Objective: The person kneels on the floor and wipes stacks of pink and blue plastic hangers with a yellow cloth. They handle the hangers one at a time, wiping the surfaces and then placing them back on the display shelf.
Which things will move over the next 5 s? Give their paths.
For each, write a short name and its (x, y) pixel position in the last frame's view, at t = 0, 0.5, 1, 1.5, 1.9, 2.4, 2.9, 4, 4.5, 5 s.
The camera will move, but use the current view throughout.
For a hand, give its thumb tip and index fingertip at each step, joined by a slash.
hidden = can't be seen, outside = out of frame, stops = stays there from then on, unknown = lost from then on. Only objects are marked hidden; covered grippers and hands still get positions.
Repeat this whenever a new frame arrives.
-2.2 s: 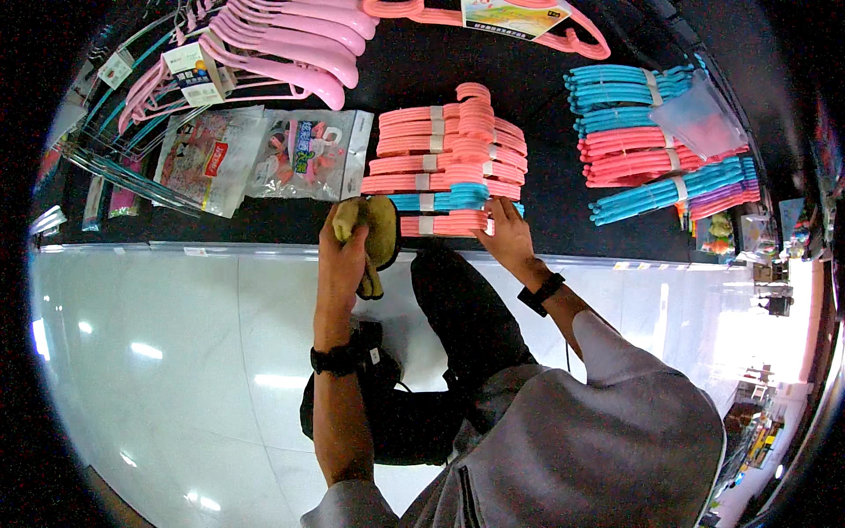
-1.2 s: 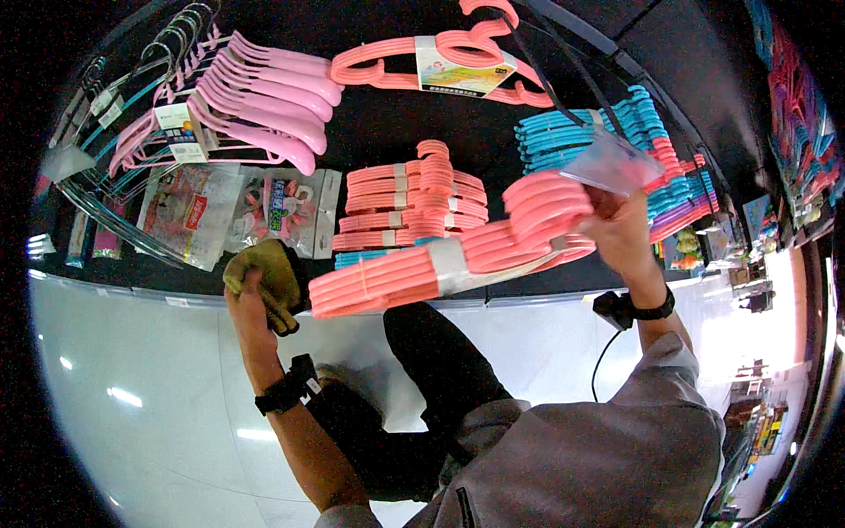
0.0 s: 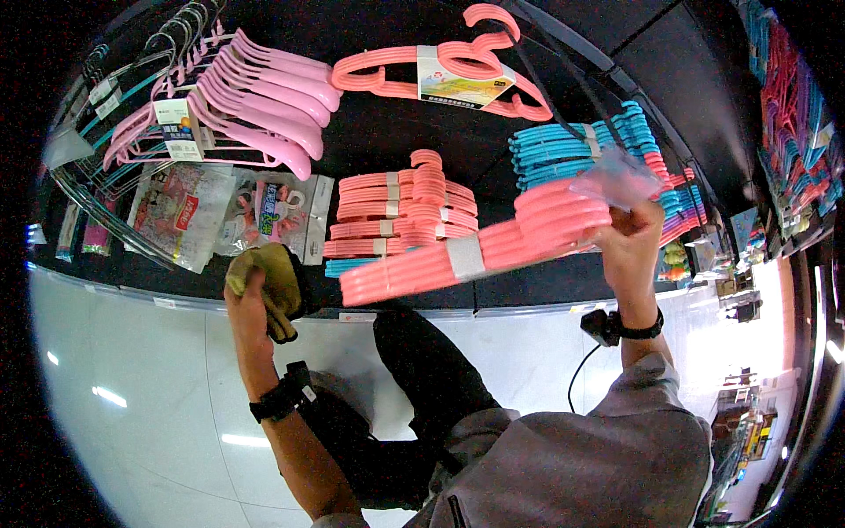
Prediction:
pink hanger bundle: (499, 246) (499, 203) (469, 126) (453, 94) (453, 93) (455, 89) (451, 84) (452, 89) (455, 80) (446, 84)
left hand: (257, 269)/(248, 258) (260, 269)/(250, 258) (260, 269)/(255, 260) (260, 274)/(256, 261) (262, 273)/(255, 262) (264, 275)/(256, 265) (265, 272)/(257, 262) (272, 270)/(260, 258) (276, 268)/(267, 258) (273, 275)/(267, 261)
right hand: (570, 244)/(583, 187) (584, 151)/(586, 123) (540, 85)/(536, 78) (516, 50)/(520, 43) (515, 125)/(525, 76) (525, 120)/(532, 91) (524, 118)/(535, 102) (518, 111)/(516, 91) (517, 108)/(518, 99) (517, 131)/(531, 99)

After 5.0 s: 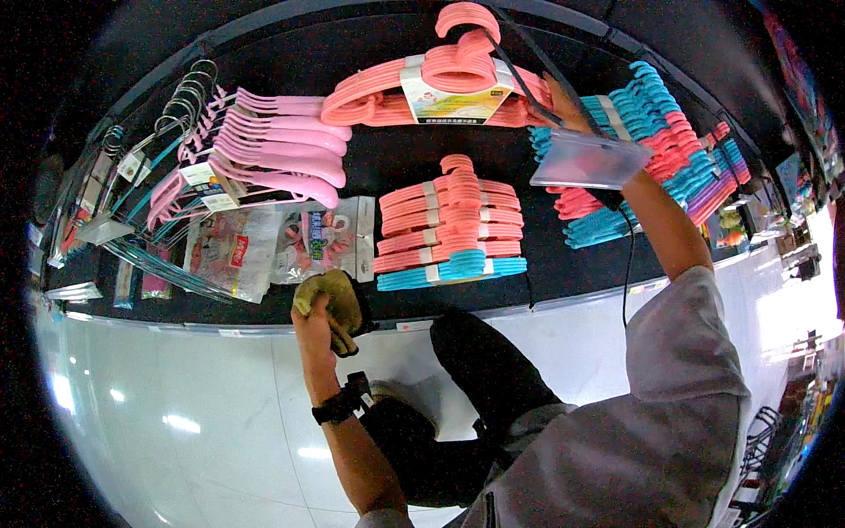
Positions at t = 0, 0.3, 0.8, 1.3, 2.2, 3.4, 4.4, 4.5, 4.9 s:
yellow cloth: (331, 306) (337, 300) (343, 300) (345, 299) (347, 298) (348, 305) (352, 338) (352, 289) (374, 243)
blue hanger bundle: (454, 269) (454, 269) (454, 269) (454, 269) (454, 269) (450, 272) (492, 300) (499, 264) (514, 220)
left hand: (322, 295)/(316, 283) (326, 288)/(321, 278) (332, 290)/(327, 278) (335, 287)/(327, 274) (336, 285)/(327, 271) (344, 290)/(331, 276) (367, 334)/(368, 291) (366, 297)/(369, 256) (378, 248)/(383, 209)
right hand: (534, 118)/(540, 82) (561, 122)/(560, 86) (540, 105)/(552, 82) (557, 101)/(564, 82) (551, 106)/(564, 96) (480, 275)/(479, 250) (575, 313)/(579, 263) (582, 291)/(589, 239) (582, 247)/(591, 204)

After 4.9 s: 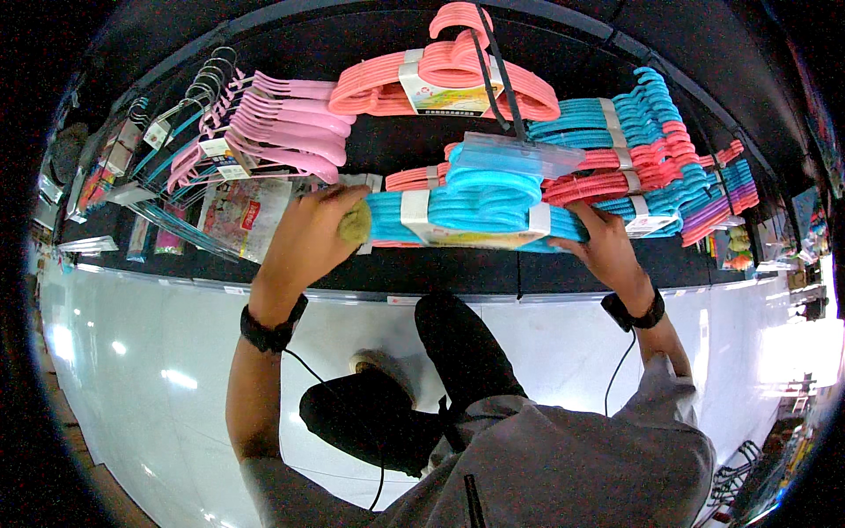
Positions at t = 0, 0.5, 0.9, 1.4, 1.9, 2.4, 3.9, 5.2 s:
yellow cloth: (354, 222) (361, 204) (364, 185) (353, 162) (365, 108) (369, 145) (356, 244) (381, 150)
blue hanger bundle: (481, 213) (478, 196) (482, 178) (450, 165) (446, 99) (448, 81) stops
pink hanger bundle: (396, 244) (396, 244) (396, 244) (396, 244) (396, 244) (396, 244) (458, 231) (467, 134)
left hand: (357, 226)/(365, 194) (358, 204)/(366, 167) (364, 188)/(373, 150) (358, 166)/(360, 149) (356, 112)/(359, 91) (376, 154)/(370, 124) (365, 248)/(376, 217) (385, 151)/(390, 129)
right hand: (552, 246)/(566, 205) (550, 227)/(565, 189) (557, 218)/(575, 180) (544, 201)/(552, 166) (534, 123)/(538, 98) (526, 165)/(538, 133) (530, 266)/(531, 228) (539, 159)/(535, 136)

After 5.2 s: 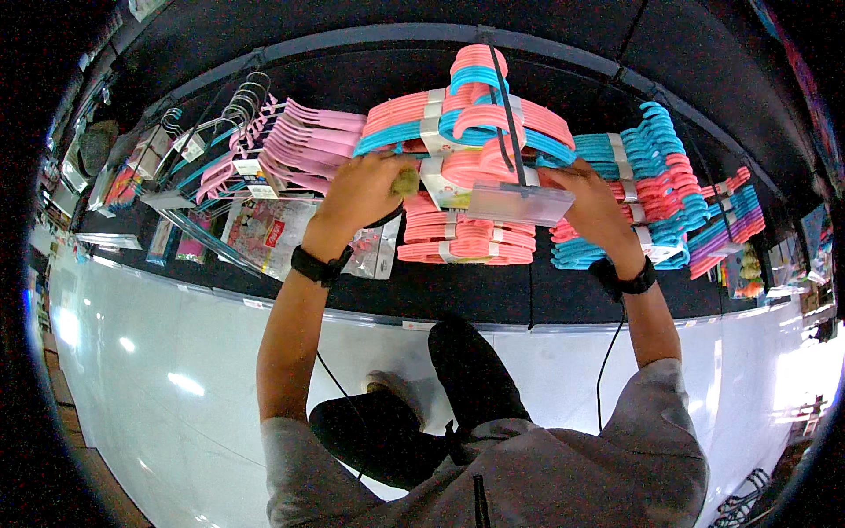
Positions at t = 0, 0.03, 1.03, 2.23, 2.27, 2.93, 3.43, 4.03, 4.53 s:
yellow cloth: (405, 182) (406, 179) (413, 259) (419, 283) (413, 281) (419, 249) (420, 213) (430, 190) (426, 180)
pink hanger bundle: (483, 172) (484, 168) (471, 145) stops
pink hanger bundle: (467, 248) (467, 248) (467, 248) (468, 267) (462, 263) (477, 230) (480, 207) (479, 173) (479, 161)
left hand: (409, 184)/(414, 163) (409, 181)/(415, 159) (406, 258)/(406, 226) (409, 294)/(429, 255) (406, 288)/(428, 248) (408, 245)/(431, 206) (419, 209)/(438, 173) (425, 189)/(437, 154) (425, 181)/(435, 152)
right hand: (549, 195)/(547, 173) (545, 191)/(545, 171) (507, 264)/(511, 259) (506, 283)/(512, 244) (505, 277)/(512, 239) (517, 250)/(534, 206) (510, 255)/(524, 214) (521, 164)/(527, 129) (512, 135)/(516, 111)

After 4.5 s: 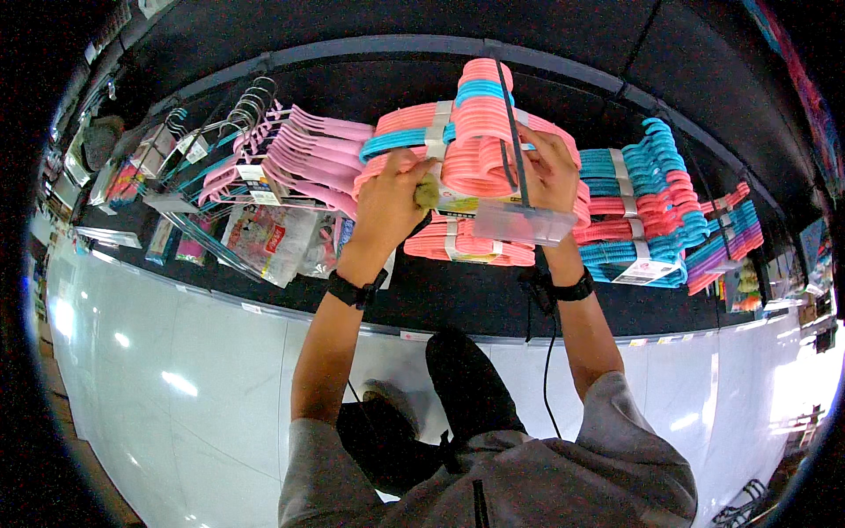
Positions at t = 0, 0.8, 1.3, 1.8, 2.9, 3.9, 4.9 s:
yellow cloth: (426, 194) (452, 335) (433, 316) (405, 299) (419, 218) (382, 235) (367, 243)
pink hanger bundle: (471, 247) (472, 244) (468, 283) (470, 284) (479, 209) stops
left hand: (426, 195)/(436, 167) (451, 337)/(449, 327) (438, 310)/(432, 289) (410, 300)/(405, 273) (420, 219)/(413, 192) (382, 228)/(372, 192) (384, 224)/(361, 179)
right hand: (513, 152)/(518, 128) (490, 249)/(498, 226) (485, 280)/(492, 263) (496, 294)/(507, 251) (513, 186)/(524, 152) (581, 204)/(588, 178) (585, 199)/(583, 182)

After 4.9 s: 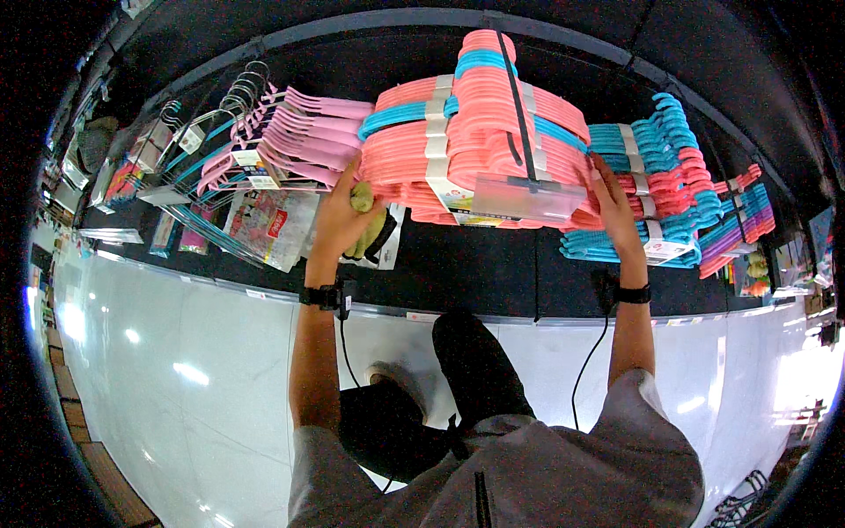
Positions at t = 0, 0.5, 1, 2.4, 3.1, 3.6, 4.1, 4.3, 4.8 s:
yellow cloth: (368, 222) (359, 219) (315, 192) (332, 248) (428, 292) (434, 318) (412, 263) (410, 255) (413, 218)
pink hanger bundle: (469, 219) (469, 219) (469, 219) (469, 219) (471, 213) (459, 298) (489, 234) (487, 230) (489, 205)
left hand: (386, 201)/(360, 156) (379, 204)/(363, 156) (330, 166)/(335, 128) (339, 225)/(346, 211) (439, 296)/(432, 290) (423, 310)/(427, 287) (405, 264)/(418, 223) (405, 253)/(419, 216) (405, 222)/(407, 191)
right hand: (596, 173)/(594, 156) (597, 171)/(591, 157) (601, 161)/(602, 139) (579, 265)/(573, 247) (495, 211)/(504, 195) (512, 317)/(516, 291) (526, 259)/(548, 206) (522, 238)/(540, 194) (526, 174)/(541, 144)

